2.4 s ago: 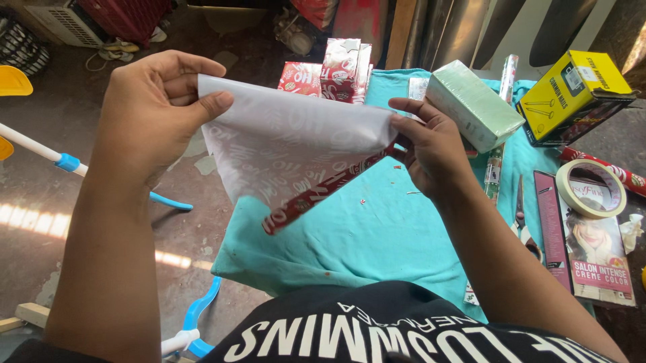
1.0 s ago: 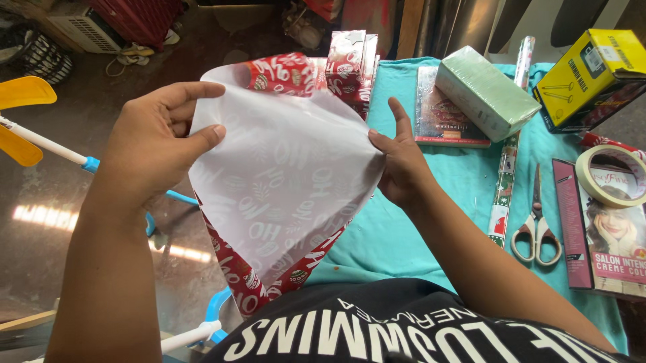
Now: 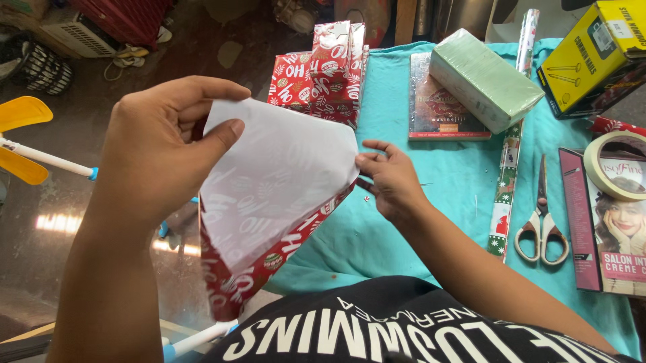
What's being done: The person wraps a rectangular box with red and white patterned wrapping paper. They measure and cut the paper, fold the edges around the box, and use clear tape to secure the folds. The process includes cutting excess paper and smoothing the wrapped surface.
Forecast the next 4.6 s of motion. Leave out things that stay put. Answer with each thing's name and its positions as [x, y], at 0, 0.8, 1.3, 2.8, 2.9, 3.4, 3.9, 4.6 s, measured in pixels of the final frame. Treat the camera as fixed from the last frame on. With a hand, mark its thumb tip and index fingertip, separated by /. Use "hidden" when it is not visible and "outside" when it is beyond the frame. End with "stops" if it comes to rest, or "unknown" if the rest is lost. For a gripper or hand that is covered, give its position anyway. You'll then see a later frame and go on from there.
red and white wrapping paper sheet: [271, 187] [292, 190] [293, 164] [308, 159] [315, 155] [380, 156] [370, 161] [366, 185]
left hand: [237, 129]/[239, 95] [210, 139]/[204, 125] [224, 130]/[217, 122] [223, 123]/[218, 124] [228, 133]/[231, 127] [321, 138]/[265, 63] [305, 99]/[305, 87] [297, 138]/[295, 129]
right hand: [359, 156]/[366, 144] [385, 141]/[381, 123] [405, 147]/[405, 140] [394, 164]/[394, 151] [387, 170]/[391, 151] [446, 146]/[424, 120] [473, 134]/[461, 101] [466, 132]/[464, 126]

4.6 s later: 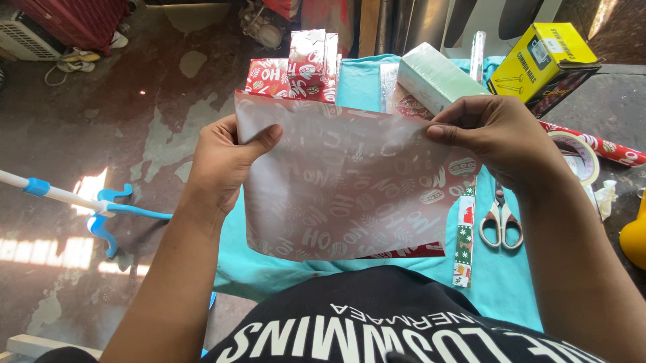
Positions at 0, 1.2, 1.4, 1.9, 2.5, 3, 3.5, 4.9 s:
red and white wrapping paper sheet: [343, 179] [354, 192] [358, 188] [378, 196] [365, 216] [350, 207] [346, 202] [348, 201]
left hand: [279, 131]/[277, 123] [283, 143]/[282, 134] [281, 135]/[283, 125] [282, 122]/[285, 122] [278, 146]/[280, 159] [290, 154]/[288, 160] [297, 149]/[290, 154] [304, 182]/[297, 156]
right hand: [432, 133]/[430, 128] [440, 138]/[438, 138] [442, 136]/[440, 135] [456, 131]/[453, 133] [416, 147]/[416, 147] [394, 160]/[399, 160] stops

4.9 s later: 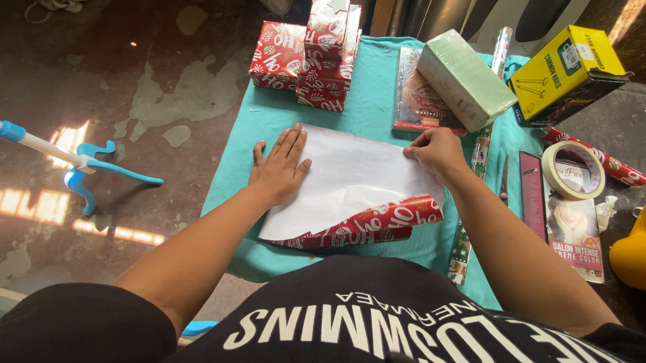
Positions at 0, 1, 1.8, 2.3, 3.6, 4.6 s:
left hand: [307, 163]/[303, 133] [308, 165]/[304, 134] [290, 202]/[287, 170] [266, 237]/[269, 213] [313, 158]/[303, 128] [312, 158]/[301, 128]
right hand: [405, 151]/[412, 150] [321, 176]/[308, 142] [319, 178]/[309, 143] [318, 178]/[309, 143] [353, 168]/[350, 136] [410, 177]/[421, 152]

